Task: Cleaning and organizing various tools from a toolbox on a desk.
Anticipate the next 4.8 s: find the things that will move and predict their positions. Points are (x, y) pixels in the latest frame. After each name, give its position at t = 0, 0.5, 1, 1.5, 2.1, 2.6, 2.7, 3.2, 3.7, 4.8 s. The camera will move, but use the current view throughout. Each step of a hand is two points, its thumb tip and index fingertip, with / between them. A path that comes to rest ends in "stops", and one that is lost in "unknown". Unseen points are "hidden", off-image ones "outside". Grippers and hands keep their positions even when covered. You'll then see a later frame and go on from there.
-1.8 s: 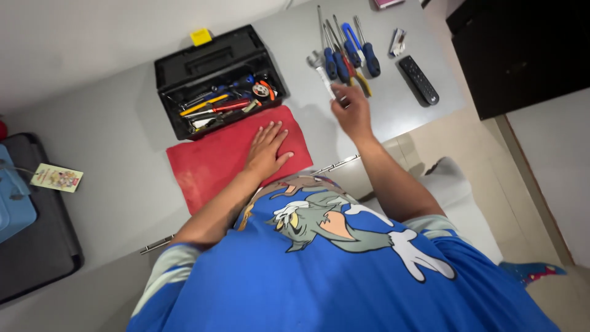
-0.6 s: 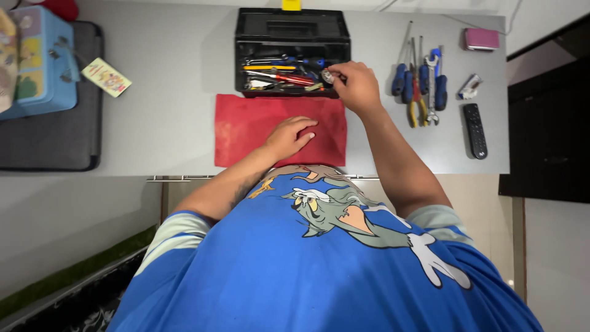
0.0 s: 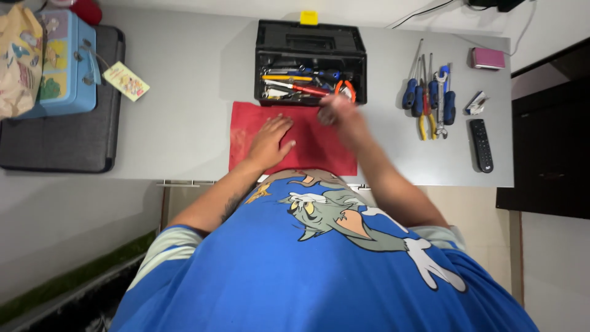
small round tape roll: (326, 115) (316, 146) (305, 146) (314, 145) (377, 139) (459, 131) (457, 130) (449, 131) stops
orange-handled cutting pliers: (345, 90) (345, 90) (345, 90) (345, 90) (345, 90) (345, 90) (345, 90) (345, 90) (337, 87) (349, 70)
red cloth: (293, 139) (293, 139) (284, 146) (288, 148) (294, 142) stops
left hand: (293, 144)/(291, 125) (298, 165)/(290, 125) (298, 165)/(288, 126) (298, 167)/(288, 127) (300, 166)/(295, 129) (351, 166)/(359, 135) (353, 166)/(362, 136) (346, 160)/(352, 134) (302, 152)/(302, 131) (300, 153)/(302, 135)
right hand: (334, 102)/(324, 104) (316, 150)/(311, 141) (304, 151)/(301, 139) (315, 151)/(310, 144) (376, 141)/(375, 137) (452, 138)/(454, 137) (452, 137)/(454, 134) (409, 134)/(408, 127) (333, 80)/(342, 81) (364, 64)/(361, 61)

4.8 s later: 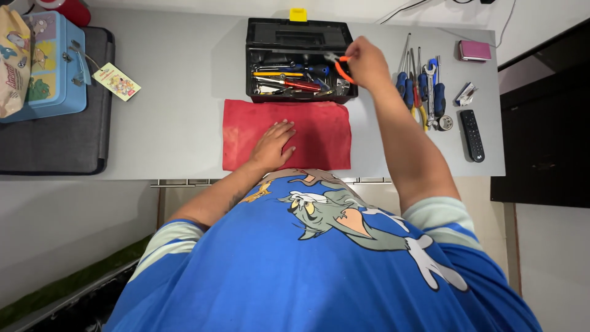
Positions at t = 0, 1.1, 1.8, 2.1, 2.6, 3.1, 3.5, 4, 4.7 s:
orange-handled cutting pliers: (341, 65) (260, 115) (255, 128) (252, 127) (250, 121) (248, 133) (248, 112) (237, 126) (236, 118)
left hand: (293, 149)/(295, 132) (238, 124)/(235, 110) (229, 129)/(230, 122) (228, 130)/(233, 120) (230, 128)/(234, 120) (221, 131)/(227, 122) (221, 131)/(226, 121) (237, 127)/(229, 118) (238, 127)/(237, 126)
right hand: (356, 59)/(353, 56) (265, 116)/(256, 110) (260, 136)/(254, 117) (256, 137)/(249, 117) (254, 132)/(250, 113) (254, 123)/(254, 138) (254, 122)/(257, 124) (243, 141)/(241, 132) (243, 138)/(243, 127)

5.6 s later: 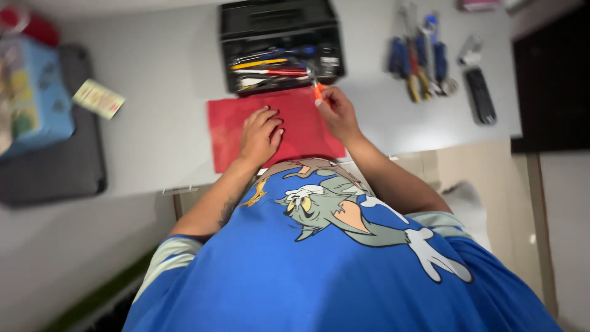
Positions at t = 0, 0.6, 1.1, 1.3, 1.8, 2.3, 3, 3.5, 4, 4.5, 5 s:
orange-handled cutting pliers: (316, 87) (441, 89) (427, 80) (430, 70) stops
red-handled screwdriver: (275, 72) (275, 72) (275, 72) (275, 72) (277, 66) (296, 54) (254, 114) (255, 118) (256, 118) (259, 113) (261, 111)
red cloth: (275, 129) (275, 129) (275, 129) (275, 129) (275, 129) (280, 118) (285, 118) (288, 122) (283, 130) (260, 154) (260, 154)
left hand: (280, 131)/(279, 123) (359, 134)/(362, 127) (330, 126)/(332, 120) (308, 128)/(309, 121) (251, 125)/(250, 120) (228, 126)/(212, 127) (228, 116)/(227, 106) (243, 110)/(245, 110) (222, 100)/(224, 104) (201, 98)/(199, 97) outside/(361, 296)
right hand: (317, 104)/(319, 101) (437, 95)/(446, 94) (414, 82)/(427, 76) (365, 70)/(370, 60) (285, 73)/(286, 61) (302, 65)/(303, 57) (265, 124)/(260, 120) (262, 123)/(256, 118) (265, 122)/(259, 119) (271, 117)/(265, 120) (271, 116)/(265, 118)

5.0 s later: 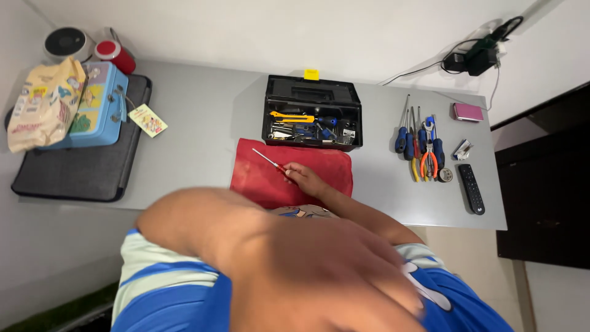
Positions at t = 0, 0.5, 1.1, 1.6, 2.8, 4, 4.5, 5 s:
red-handled screwdriver: (278, 166) (275, 160) (272, 154) (267, 156) (265, 166) (246, 152) (240, 143) (260, 124)
left hand: outside/(361, 300) (302, 158)/(304, 166) (252, 173)/(246, 176) (250, 154)/(252, 147) (238, 149)/(239, 148) (246, 153)/(247, 153) (247, 157)/(248, 153) (239, 159)/(244, 159)
right hand: (287, 172)/(281, 173) (287, 173)/(281, 173) (282, 161)/(273, 164) (275, 159)/(271, 167) (271, 178)/(276, 172) (261, 164)/(261, 160) (252, 148)/(258, 148) (258, 114)/(261, 123)

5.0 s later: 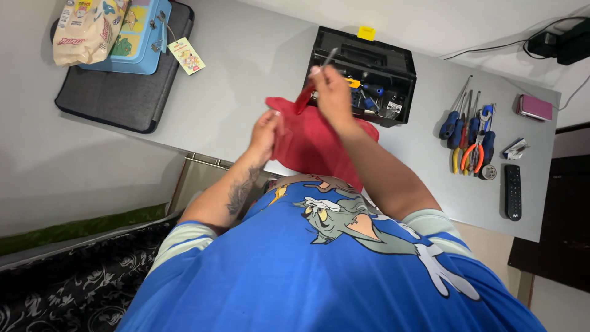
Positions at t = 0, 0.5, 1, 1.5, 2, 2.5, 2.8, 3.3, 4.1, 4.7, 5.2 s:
red-handled screwdriver: (314, 82) (384, 112) (458, 149) (482, 138) (474, 132) (486, 132) stops
yellow utility knife: (351, 82) (351, 82) (351, 82) (351, 82) (351, 82) (342, 83) (346, 82) (353, 99) (337, 109) (324, 113) (321, 130)
red cloth: (323, 141) (322, 137) (349, 147) stops
left hand: (278, 115)/(282, 116) (319, 152)/(326, 138) (363, 177)/(377, 150) (364, 183)/(380, 155) (360, 172)/(372, 149) (322, 145)/(325, 134) (301, 136)/(301, 126) (329, 120)/(332, 93) (321, 140)/(322, 116) (327, 146)/(320, 120) (299, 137)/(286, 126)
right hand: (314, 70)/(313, 81) (390, 101)/(382, 112) (476, 151)/(471, 151) (480, 150)/(487, 140) (472, 148)/(475, 141) (358, 90)/(361, 81) (362, 90)/(364, 84) (368, 83)/(365, 83) (334, 114)/(327, 103) (321, 122)/(314, 119) (326, 142)/(323, 127)

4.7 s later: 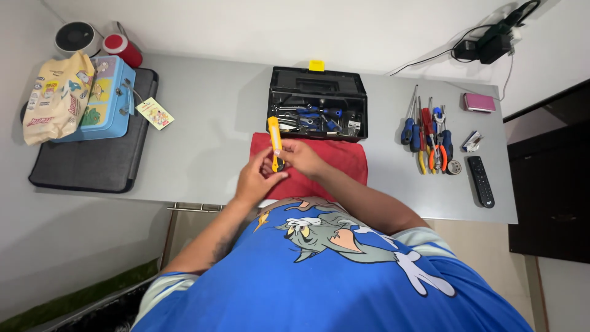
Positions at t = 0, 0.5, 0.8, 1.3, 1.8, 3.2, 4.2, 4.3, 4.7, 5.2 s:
yellow utility knife: (276, 143) (276, 158) (277, 158) (300, 157) (271, 164) (279, 151) (284, 139) (300, 139) (369, 152) (430, 132)
left hand: (283, 172)/(272, 150) (260, 168)/(246, 161) (257, 169)/(248, 168) (262, 169)/(258, 169) (267, 163)/(271, 160) (255, 157)/(267, 154) (268, 168)/(276, 171) (261, 163)/(263, 158) (267, 162)/(266, 142) (309, 196)/(316, 161)
right hand: (276, 151)/(269, 150) (284, 169)/(278, 156) (287, 168)/(285, 164) (309, 166)/(312, 162) (275, 169)/(272, 163) (284, 160)/(284, 149) (284, 145)/(278, 137) (302, 145)/(298, 137) (367, 159)/(373, 152) (428, 137)/(437, 133)

